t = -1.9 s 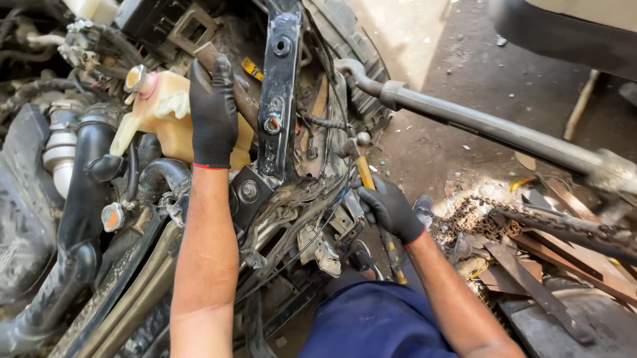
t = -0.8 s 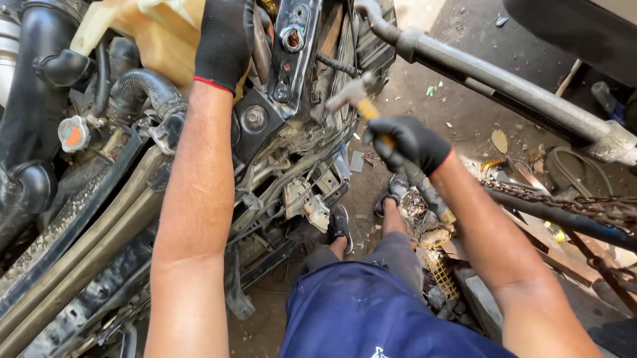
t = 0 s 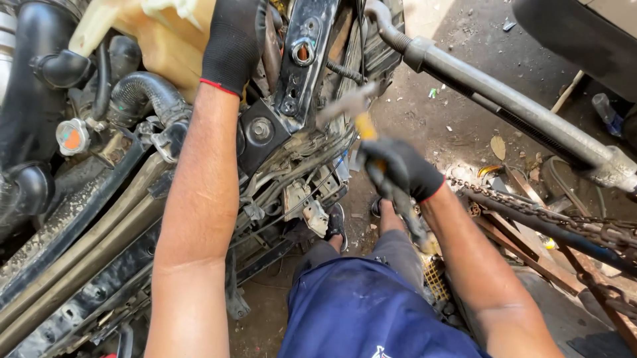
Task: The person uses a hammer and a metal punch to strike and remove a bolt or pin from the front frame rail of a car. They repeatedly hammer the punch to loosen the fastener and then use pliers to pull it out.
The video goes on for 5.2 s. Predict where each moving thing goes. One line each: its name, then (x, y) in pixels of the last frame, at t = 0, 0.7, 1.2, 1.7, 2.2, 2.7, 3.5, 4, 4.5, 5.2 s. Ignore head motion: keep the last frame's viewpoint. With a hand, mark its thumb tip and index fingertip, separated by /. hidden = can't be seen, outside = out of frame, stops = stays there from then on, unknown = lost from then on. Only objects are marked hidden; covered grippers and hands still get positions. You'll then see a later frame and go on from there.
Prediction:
yellow-handled ball-peen hammer: (378, 157) (397, 144) (426, 36) (491, 97) (558, 73) (473, 77) outside outside outside (318, 74)
thick steel punch: (271, 42) (261, 14) outside (473, 70) (496, 99) (457, 136) (368, 90) (366, 88) (351, 98) (368, 93)
left hand: (261, 8)/(266, 11) outside outside (496, 1)/(484, 3) (474, 81)/(462, 74) (467, 157)/(456, 136) (373, 72)/(377, 70) (369, 70)/(375, 70) (357, 81)/(362, 80) (356, 73)/(369, 82)
right hand: (369, 143)/(364, 162) (383, 143)/(389, 156) (412, 47)/(398, 51) (489, 84)/(455, 91) (552, 107)/(508, 78) (462, 91)/(439, 95) outside unknown

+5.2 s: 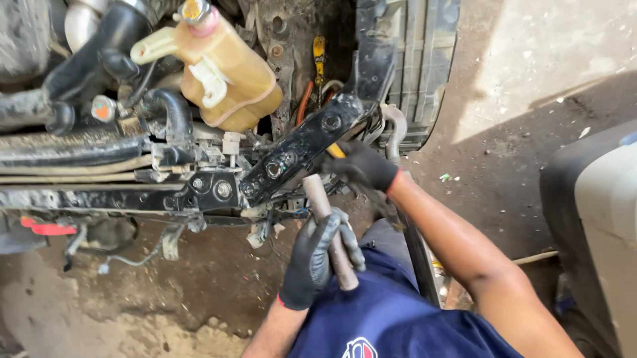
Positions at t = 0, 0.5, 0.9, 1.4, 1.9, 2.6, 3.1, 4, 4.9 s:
yellow-handled ball-peen hammer: (341, 156) (297, 132) (335, 164) (383, 191) (388, 220) (388, 175) (376, 155) (374, 146) (318, 73)
thick steel punch: (330, 233) (342, 229) (336, 223) (309, 222) (345, 233) (334, 238) (357, 219) (356, 220) (245, 226)
left hand: (330, 217)/(344, 220) (340, 212)/(352, 212) (337, 213)/(347, 209) (317, 216)/(320, 207) (347, 211)/(351, 211) (340, 231)/(344, 223) (361, 207)/(361, 201) (361, 210)/(362, 204) (253, 220)/(254, 208)
right hand: (329, 173)/(320, 158) (305, 160)/(296, 155) (324, 161)/(314, 152) (369, 192)/(367, 188) (372, 223)/(367, 202) (374, 179)/(371, 148) (366, 157)/(351, 135) (360, 148)/(350, 122) (298, 118)/(298, 112)

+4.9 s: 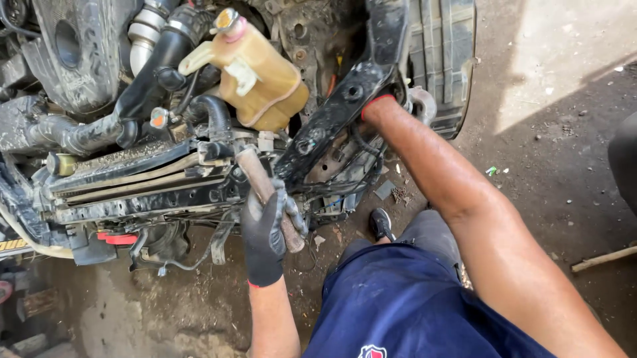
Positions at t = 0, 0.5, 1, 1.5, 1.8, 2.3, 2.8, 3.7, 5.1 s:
yellow-handled ball-peen hammer: (339, 60) (371, 100) stops
thick steel punch: (271, 201) (270, 190) (267, 192) (265, 192) (262, 195) (262, 191) (261, 189) (258, 186) (256, 190)
orange-handled pliers: (331, 87) (327, 109) (322, 134) (344, 151) (348, 147) (358, 145) (362, 143) (357, 137) (350, 148)
left hand: (278, 194)/(279, 184) (277, 183)/(283, 174) (276, 186)/(283, 176) (268, 184)/(279, 174) (266, 187)/(275, 176) (270, 188)/(276, 176) (268, 186)/(275, 174) stops
right hand: (322, 107)/(322, 102) (320, 104)/(320, 97) (328, 133)/(338, 129) (349, 183)/(353, 169) (357, 188)/(352, 167) (364, 181)/(361, 156) (368, 176)/(363, 154) (354, 158)/(355, 145) (343, 158)/(345, 144)

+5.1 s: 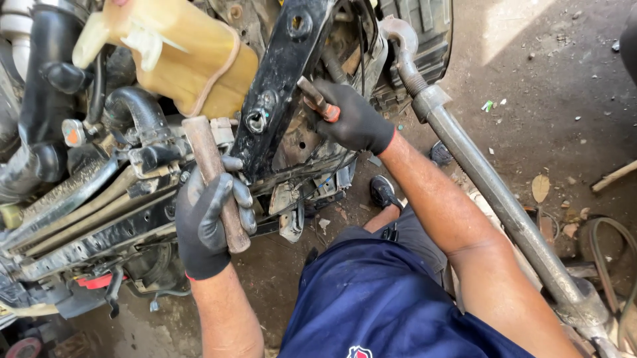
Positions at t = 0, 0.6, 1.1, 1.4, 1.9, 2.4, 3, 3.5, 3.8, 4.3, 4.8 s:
thick steel punch: (217, 185) (218, 176) (219, 180) (216, 178) (218, 178) (220, 181) (217, 178) (219, 182) (218, 180) (222, 177) (228, 171)
orange-handled pliers: (322, 106) (321, 98) (320, 97) (317, 96) (323, 102) (321, 94) (326, 99) (325, 97) (322, 87) (334, 84) (334, 79)
left hand: (223, 175)/(234, 161) (224, 169)/(232, 154) (227, 172)/(236, 158) (226, 171)/(235, 156) (223, 171)/(234, 158) (226, 172)/(236, 159) (225, 171)/(234, 158) (227, 174)/(237, 160) (224, 172)/(234, 158) (229, 167)/(238, 156) (234, 163)/(242, 150)
right hand: (315, 119)/(312, 101) (317, 120)/(304, 74) (312, 114)/(299, 81) (301, 115)/(308, 99) (313, 121)/(322, 107) (308, 115)/(306, 90) (311, 122)/(316, 93) (310, 114)/(312, 93) (312, 113)/(314, 93) (320, 107)/(331, 96) (321, 101)/(330, 88)

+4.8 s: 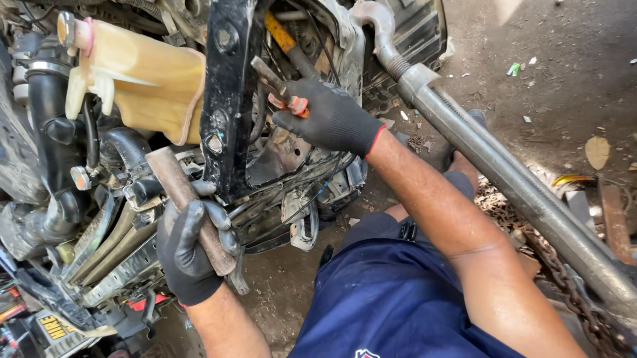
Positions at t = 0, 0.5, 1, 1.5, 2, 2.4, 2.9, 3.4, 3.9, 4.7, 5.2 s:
thick steel punch: (191, 212) (185, 225) (186, 227) (190, 225) (183, 223) stops
orange-handled pliers: (287, 96) (265, 113) (268, 122) (271, 127) (297, 123) (286, 57) (274, 72) (320, 130) (288, 125) (272, 112) (273, 110)
left hand: (192, 205)/(207, 187) (188, 221)/(198, 199) (190, 224)/(199, 200) (189, 217)/(203, 196) (179, 215)/(197, 195) (181, 215)/(198, 196) (184, 215)/(200, 194) (180, 218)/(197, 197) stops
right hand: (277, 122)/(286, 106) (253, 139)/(257, 124) (253, 147)/(266, 139) (259, 153)/(265, 136) (283, 149)/(279, 136) (267, 82)/(262, 83) (262, 92)/(260, 97) (314, 161)/(331, 147) (306, 176)/(279, 146) (272, 146)/(271, 130) (258, 140)/(259, 126)

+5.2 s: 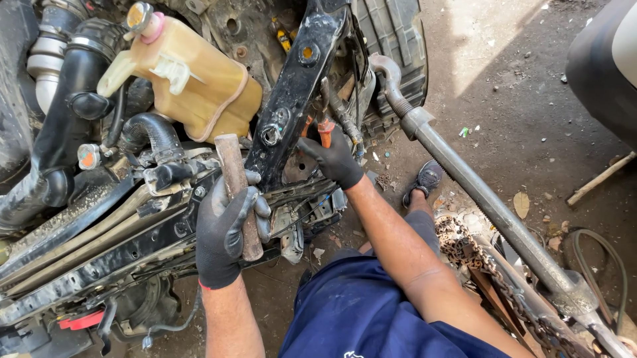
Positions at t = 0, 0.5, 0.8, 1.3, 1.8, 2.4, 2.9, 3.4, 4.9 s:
orange-handled pliers: (321, 120) (328, 124) (325, 125) (319, 139) (321, 143) (335, 110) (337, 98) stops
right hand: (301, 143)/(303, 132) (314, 148)/(319, 151) (311, 153)/(311, 147) (304, 160)/(309, 159) (311, 165)/(316, 163) (321, 143)/(318, 138) (315, 121)/(311, 112) (316, 127)/(319, 122) (319, 116)/(317, 119)

